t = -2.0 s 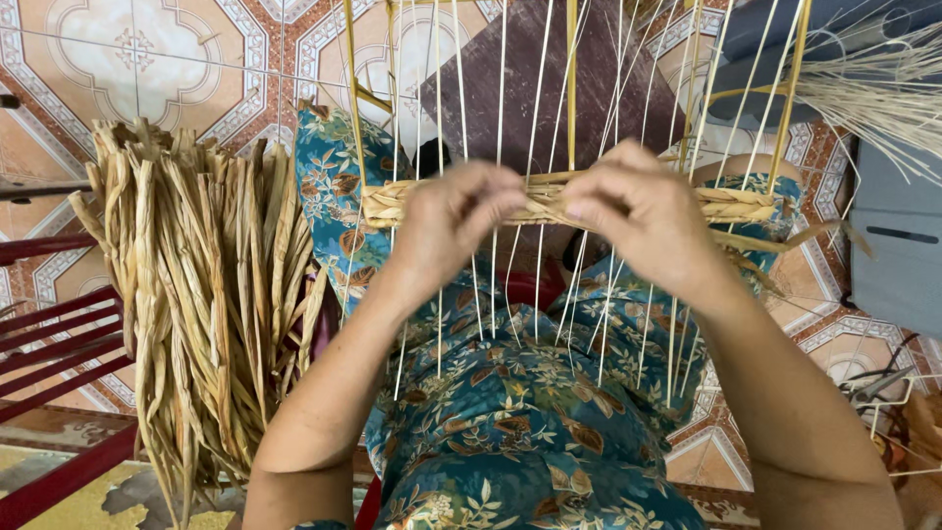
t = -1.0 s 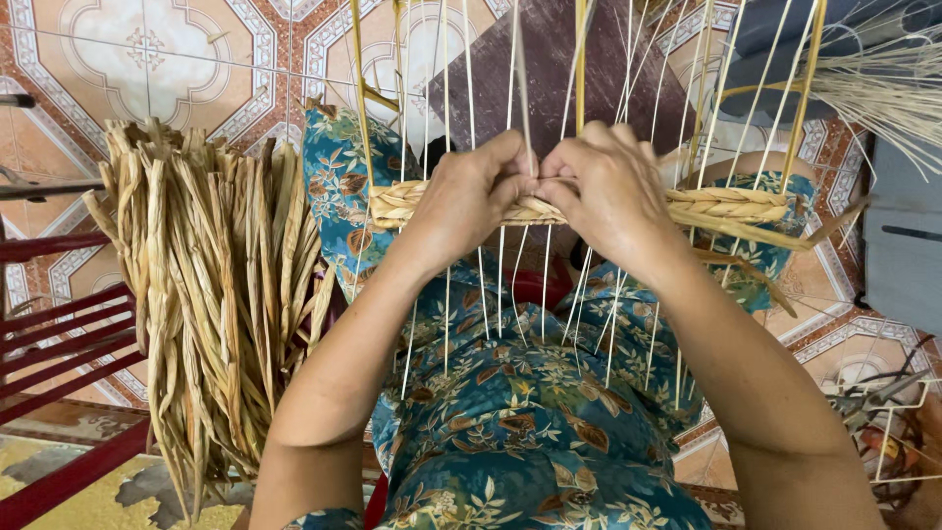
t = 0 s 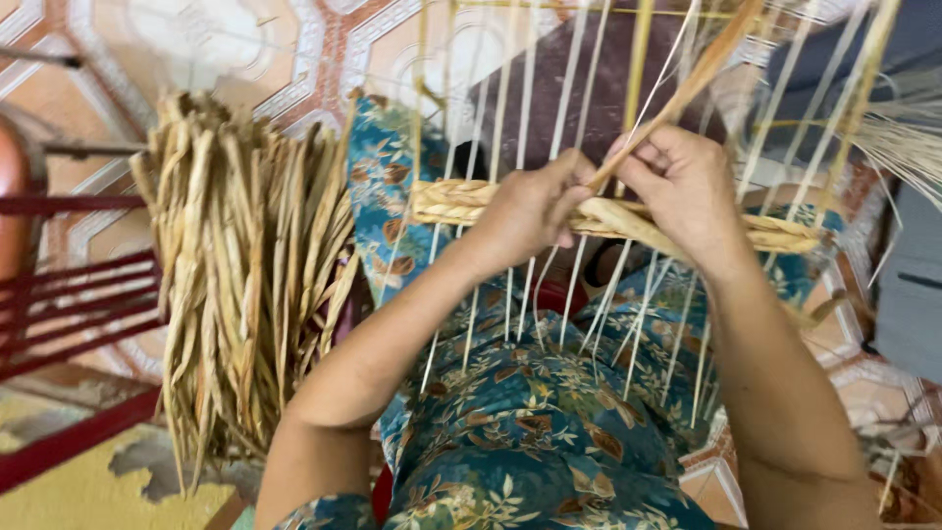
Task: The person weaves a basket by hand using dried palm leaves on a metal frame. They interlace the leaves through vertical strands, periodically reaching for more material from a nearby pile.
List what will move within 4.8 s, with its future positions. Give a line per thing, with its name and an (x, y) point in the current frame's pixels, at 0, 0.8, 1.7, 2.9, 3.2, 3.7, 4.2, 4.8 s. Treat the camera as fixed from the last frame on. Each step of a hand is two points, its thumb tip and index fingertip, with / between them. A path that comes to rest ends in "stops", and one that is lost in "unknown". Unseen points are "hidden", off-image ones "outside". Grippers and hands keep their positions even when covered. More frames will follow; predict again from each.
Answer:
pale yellow dried palm leaf strip: (648, 233) (648, 233) (801, 133) (679, 113) (784, 158) (775, 257) (815, 256) (826, 254)
orange-brown dried palm leaf strip: (689, 88) (776, 228) (709, 258) (709, 258) (709, 258) (709, 258) (709, 258) (742, 211)
left hand: (594, 191)/(588, 186) (594, 166)/(598, 162) (625, 203)/(608, 203) (600, 171)/(607, 170) (594, 170)/(598, 158) (581, 174)/(591, 148) (585, 198)/(611, 178) (626, 213)/(627, 209)
right hand: (624, 158)/(618, 154) (660, 221)/(669, 225) (686, 182)/(687, 178) (677, 172)/(669, 149) (731, 231)/(735, 219) (930, 297)/(938, 307) (693, 274)/(712, 235) (675, 204)/(673, 212)

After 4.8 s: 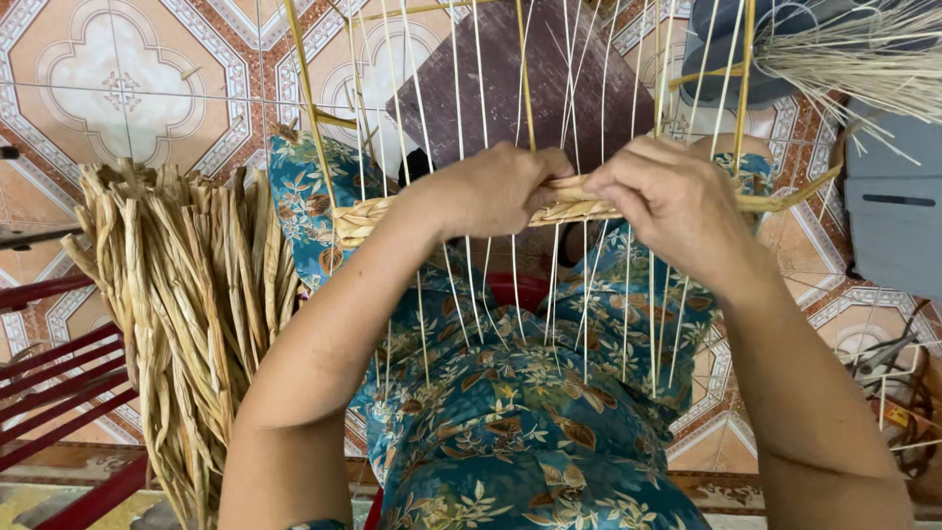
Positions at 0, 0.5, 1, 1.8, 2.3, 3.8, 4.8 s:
pale yellow dried palm leaf strip: (743, 202) (750, 236) (750, 236) (712, 202) (687, 83) (730, 205) (770, 179)
orange-brown dried palm leaf strip: (648, 177) (660, 84) (722, 121) hidden hidden (695, 246) (688, 132)
left hand: (549, 198)/(552, 193) (555, 189)/(551, 184) (555, 170)/(554, 176) (575, 188)/(577, 184) (572, 182)/(571, 178) (561, 137)/(570, 142) (591, 166)/(584, 176)
right hand: (589, 180)/(590, 189) (578, 167)/(567, 154) (608, 156)/(600, 145) (627, 208)/(624, 196) (597, 153)/(587, 138) (667, 190)/(685, 196) (624, 164)/(632, 139)

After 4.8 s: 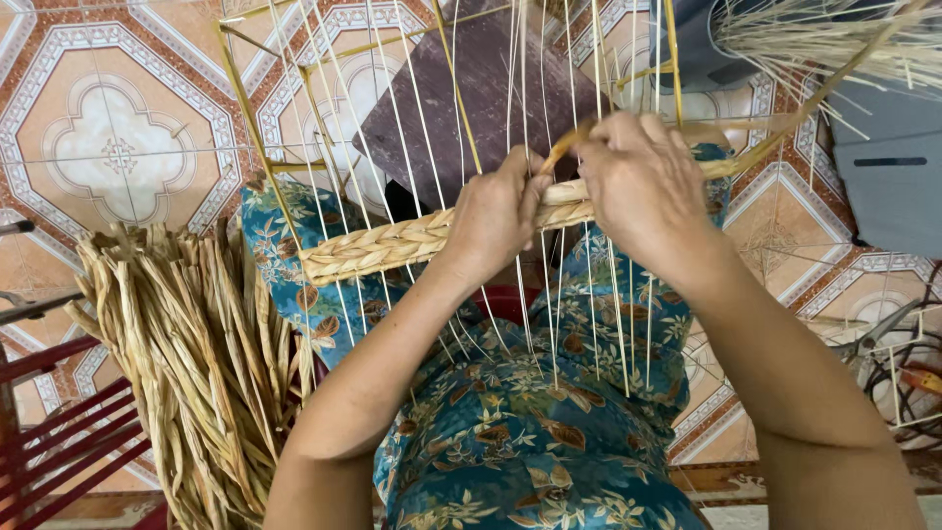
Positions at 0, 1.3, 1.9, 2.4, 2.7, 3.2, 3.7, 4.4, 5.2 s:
pale yellow dried palm leaf strip: (718, 166) (631, 208) (693, 99) (649, 85) (683, 88) (664, 184) (648, 179) (654, 212) (654, 212)
orange-brown dried palm leaf strip: (633, 130) (640, 175) (651, 207) (651, 207) (651, 207) (651, 207) (670, 195) (610, 99) (654, 179)
left hand: (546, 175)/(542, 185) (527, 151)/(529, 137) (575, 178)/(568, 185) (567, 179)/(561, 176) (566, 177)/(563, 181) (561, 136)/(576, 143) (593, 167)/(590, 165) (585, 168)/(583, 166) (571, 151)/(580, 127)
right hand: (574, 171)/(578, 145) (624, 182)/(638, 169) (603, 179)/(601, 171) (629, 119)/(616, 109) (668, 102)/(648, 109) (660, 173)/(685, 178) (649, 199)/(658, 195) (650, 127)/(639, 122) (662, 180)/(679, 179)

